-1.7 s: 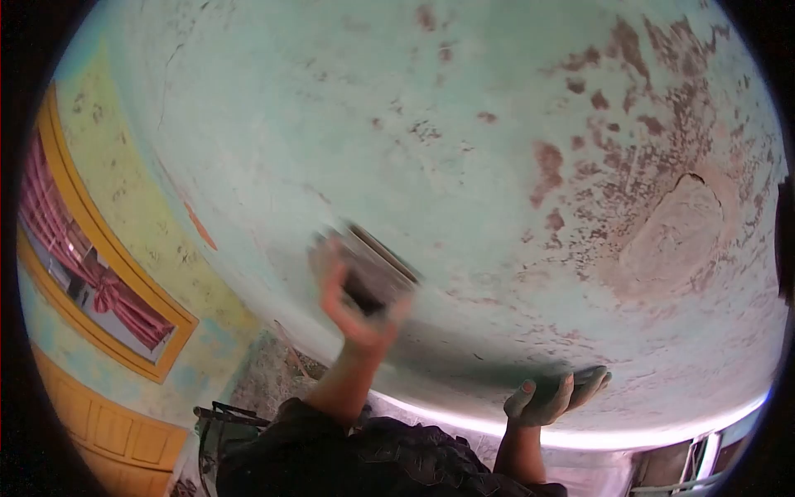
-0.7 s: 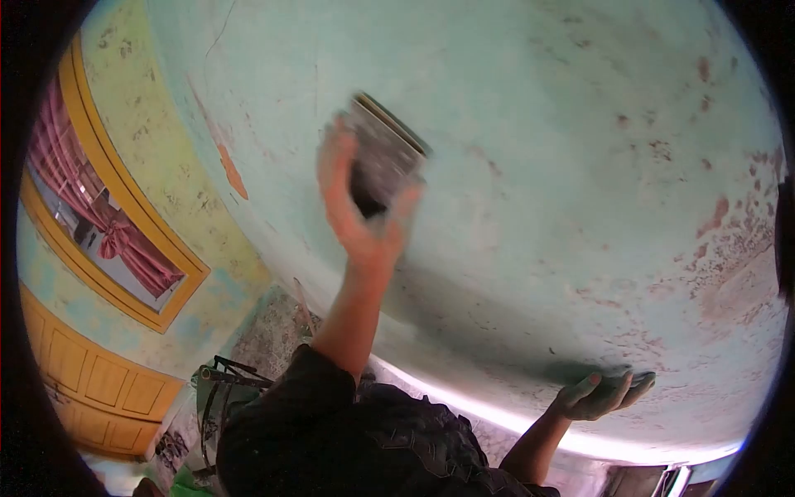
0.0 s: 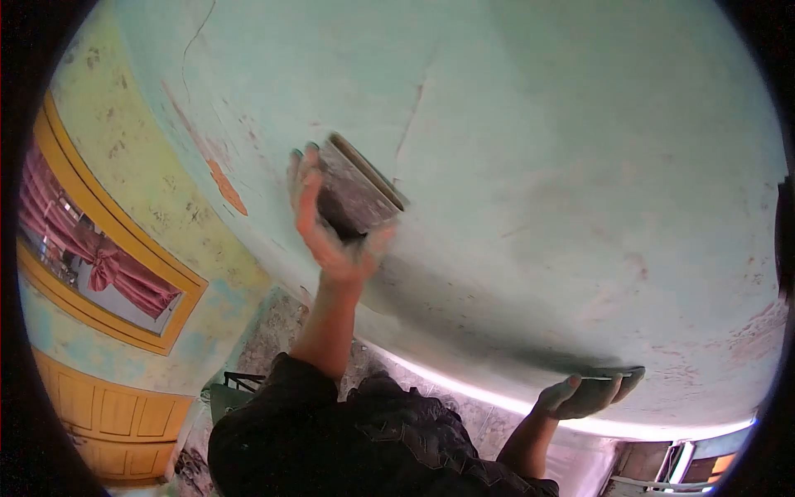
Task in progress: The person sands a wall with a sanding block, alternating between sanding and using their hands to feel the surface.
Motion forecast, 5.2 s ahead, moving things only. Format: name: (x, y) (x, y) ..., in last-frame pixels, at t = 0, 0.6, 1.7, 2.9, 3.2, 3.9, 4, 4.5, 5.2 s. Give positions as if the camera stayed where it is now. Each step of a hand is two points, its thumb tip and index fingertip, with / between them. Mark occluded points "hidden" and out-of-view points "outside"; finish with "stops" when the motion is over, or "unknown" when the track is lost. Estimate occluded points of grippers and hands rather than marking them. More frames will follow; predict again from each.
folded brown sandpaper block: (356, 189) (336, 216) (497, 304) (331, 275) (327, 290) (361, 133) (379, 153) (439, 247) (440, 267)
left hand: (410, 244)/(329, 194) (373, 245)/(306, 205) (493, 307)/(449, 277) (253, 323)/(305, 216) (342, 337)/(289, 255) (425, 191)/(309, 139) (439, 209)/(337, 158) (453, 253)/(373, 211) (464, 276)/(385, 232)

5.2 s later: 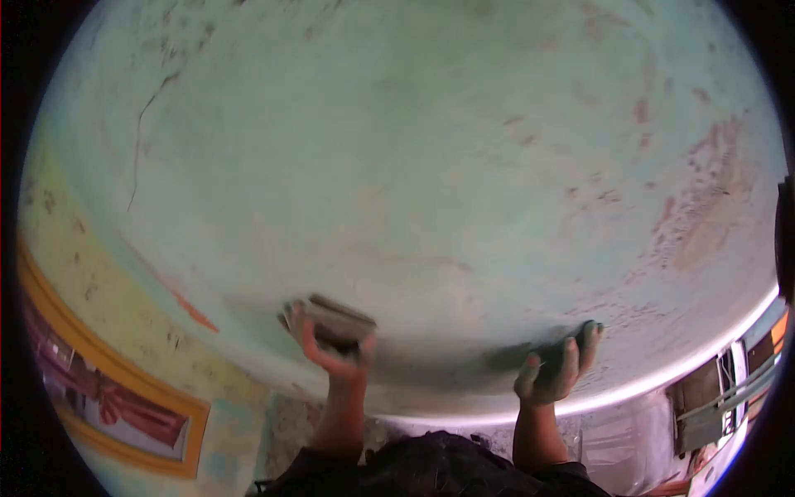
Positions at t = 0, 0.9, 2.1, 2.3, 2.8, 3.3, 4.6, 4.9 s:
folded brown sandpaper block: (338, 323) (322, 305) (392, 285) (387, 275) (393, 326) (373, 326) (344, 324) (324, 324)
left hand: (363, 324)/(288, 311) (358, 314)/(281, 304) (416, 295)/(330, 276) (421, 304)/(357, 283) (404, 327)/(346, 316) (393, 338)/(336, 322) (373, 329)/(309, 321) (352, 323)/(285, 310)
right hand: (536, 357)/(572, 337) (545, 369)/(561, 352) (530, 369)/(551, 356) (530, 366)/(557, 354) (534, 370)/(559, 350) (543, 377)/(573, 353) (527, 368)/(550, 353) (523, 369)/(547, 353)

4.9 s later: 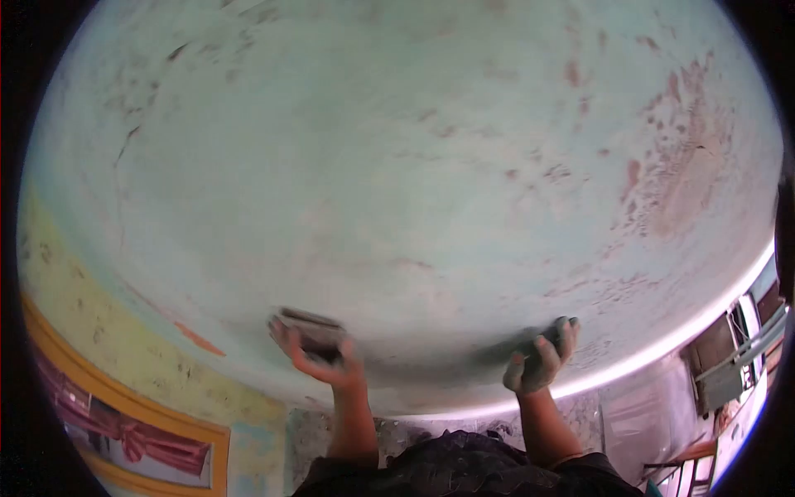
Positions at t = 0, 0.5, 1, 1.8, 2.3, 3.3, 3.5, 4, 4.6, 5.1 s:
folded brown sandpaper block: (313, 334) (268, 296) (323, 373) (298, 393) (250, 341) (291, 309) (299, 307) (350, 305) (320, 374) (319, 381)
left hand: (339, 329)/(275, 325) (317, 314)/(252, 302) (366, 389)/(287, 370) (262, 405)/(282, 359) (267, 344)/(217, 325) (301, 281)/(233, 271) (334, 307)/(259, 312) (388, 319)/(309, 314) (293, 424)/(281, 346) (277, 392)/(304, 343)
right hand: (519, 355)/(540, 336) (519, 353)/(537, 335) (495, 405)/(502, 389) (422, 417)/(418, 404) (445, 402)/(443, 383) (541, 333)/(584, 314) (542, 335)/(583, 317) (541, 342)/(577, 323) (516, 411)/(538, 389) (444, 432)/(451, 415)

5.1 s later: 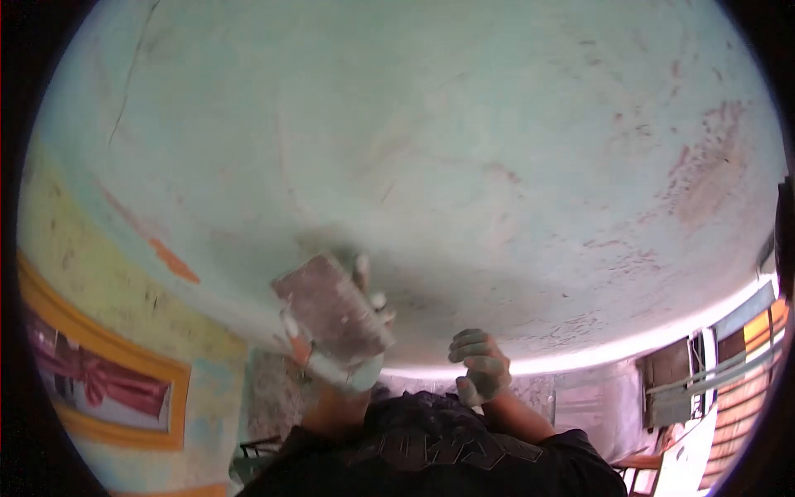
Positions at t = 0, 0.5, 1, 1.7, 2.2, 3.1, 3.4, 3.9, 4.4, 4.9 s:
folded brown sandpaper block: (333, 309) (326, 326) (328, 333) (293, 341) (275, 310) (287, 215) (312, 233) (293, 213) stops
left hand: (279, 320)/(321, 262) (290, 351)/(307, 297) (306, 360)/(312, 308) (278, 368)/(280, 321) (287, 335)/(266, 301) (338, 226)/(252, 204) (344, 243)/(265, 228) (333, 227)/(265, 228) (337, 226)/(271, 228) (336, 226)/(280, 225)
right hand: (455, 378)/(466, 360) (437, 375)/(447, 364) (451, 392)/(461, 382) (428, 375)/(435, 367) (524, 335)/(550, 317) (559, 298)/(591, 272) (565, 306)/(601, 280) (569, 309)/(597, 283) (570, 307)/(593, 283) (568, 308)/(591, 280)

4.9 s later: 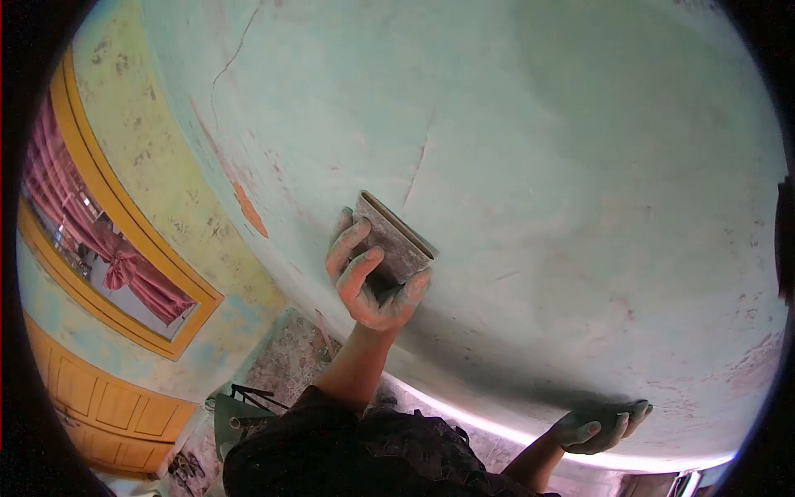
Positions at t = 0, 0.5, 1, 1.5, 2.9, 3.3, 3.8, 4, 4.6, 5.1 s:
folded brown sandpaper block: (391, 242) (392, 243) (391, 247) (388, 250) (381, 177) (538, 193) (651, 85) (701, 199) hidden hidden
left hand: (429, 274)/(371, 252) (429, 272)/(374, 252) (427, 278)/(370, 251) (422, 274)/(368, 250) (416, 217)/(396, 175) (517, 236)/(578, 226) (591, 156)/(722, 169) (633, 200)/(742, 273) unknown

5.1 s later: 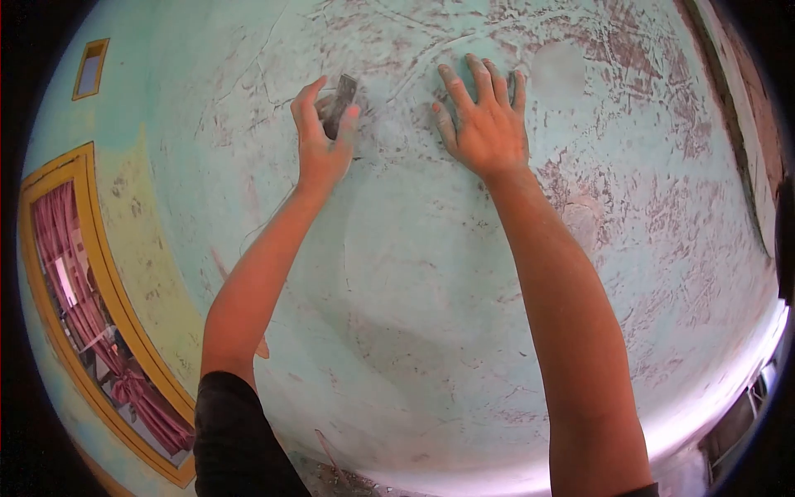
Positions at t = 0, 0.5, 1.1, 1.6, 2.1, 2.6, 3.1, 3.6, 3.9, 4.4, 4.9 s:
folded brown sandpaper block: (338, 107) (377, 114) (431, 129) (429, 126) (425, 163) (396, 217) (437, 109) (427, 174) (427, 188) (440, 103) (417, 154)
left hand: (360, 111)/(332, 79) (342, 89)/(377, 81) (391, 95)/(413, 90) (349, 121)/(334, 101) (332, 120)/(307, 106) stops
right hand: (441, 106)/(447, 67) (413, 152)/(432, 69) (421, 175)/(412, 91) (424, 163)/(417, 96) (424, 199)/(404, 145) (406, 224)/(373, 183) (440, 146)/(416, 91) (439, 187)/(396, 144) (450, 196)/(396, 153) (445, 145)/(413, 88) (437, 177)/(390, 138)

